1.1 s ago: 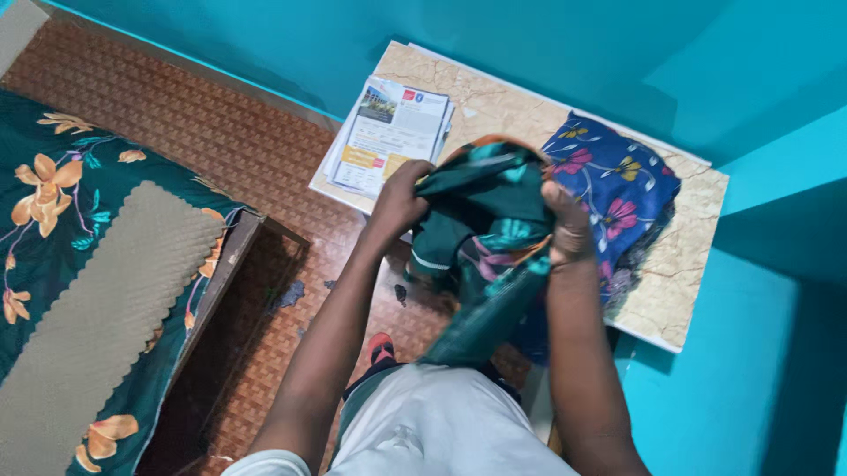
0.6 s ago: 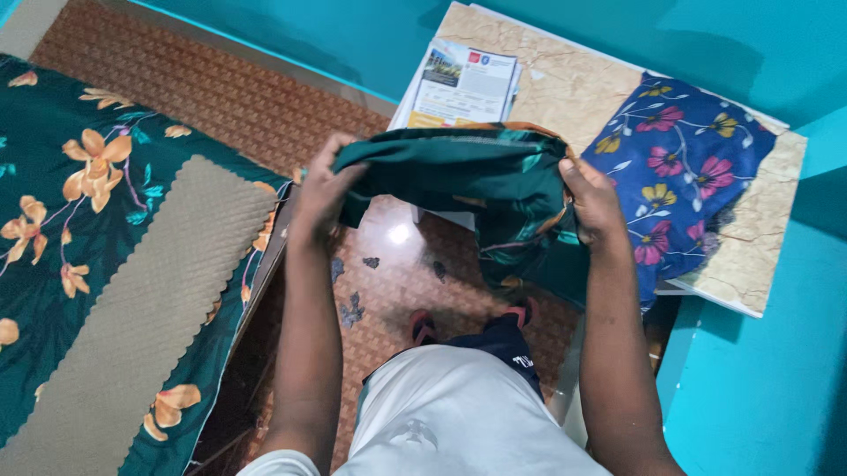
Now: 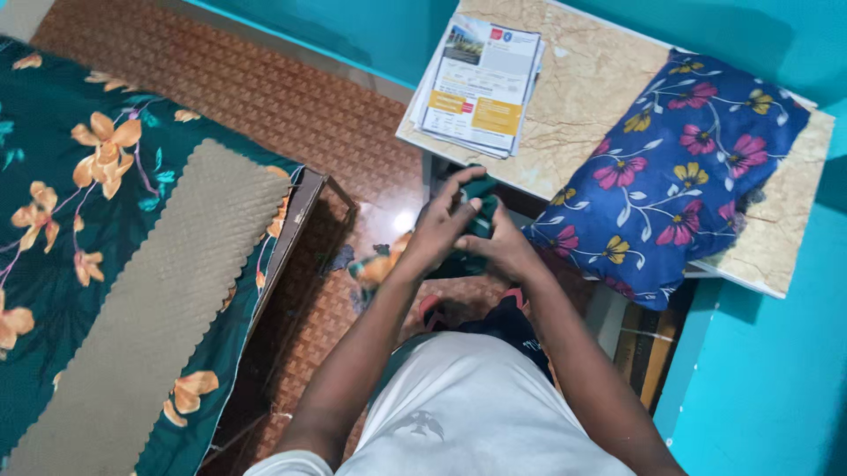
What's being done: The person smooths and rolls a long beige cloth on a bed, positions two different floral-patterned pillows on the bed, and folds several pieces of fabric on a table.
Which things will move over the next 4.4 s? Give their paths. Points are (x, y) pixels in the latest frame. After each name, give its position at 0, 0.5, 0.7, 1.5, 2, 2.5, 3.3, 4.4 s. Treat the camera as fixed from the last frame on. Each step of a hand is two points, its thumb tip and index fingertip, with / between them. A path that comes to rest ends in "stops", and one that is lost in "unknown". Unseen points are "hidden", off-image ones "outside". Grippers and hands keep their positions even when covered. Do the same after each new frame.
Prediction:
dark green floral pillowcase: (457, 231) (487, 236) (471, 236) (459, 262) (442, 286) (507, 198) outside (735, 80)
left hand: (471, 202)/(474, 167) (427, 227)/(426, 209) (405, 207)/(404, 193) (379, 232)/(385, 217) (392, 293)/(385, 293) (451, 200)/(445, 184) outside (668, 39)/(670, 60)
right hand: (468, 230)/(472, 198) (544, 215)/(533, 207) (532, 250)/(543, 230) (534, 253)/(529, 224) (529, 298)/(512, 282) (605, 219)/(589, 205) outside (745, 171)/(752, 169)

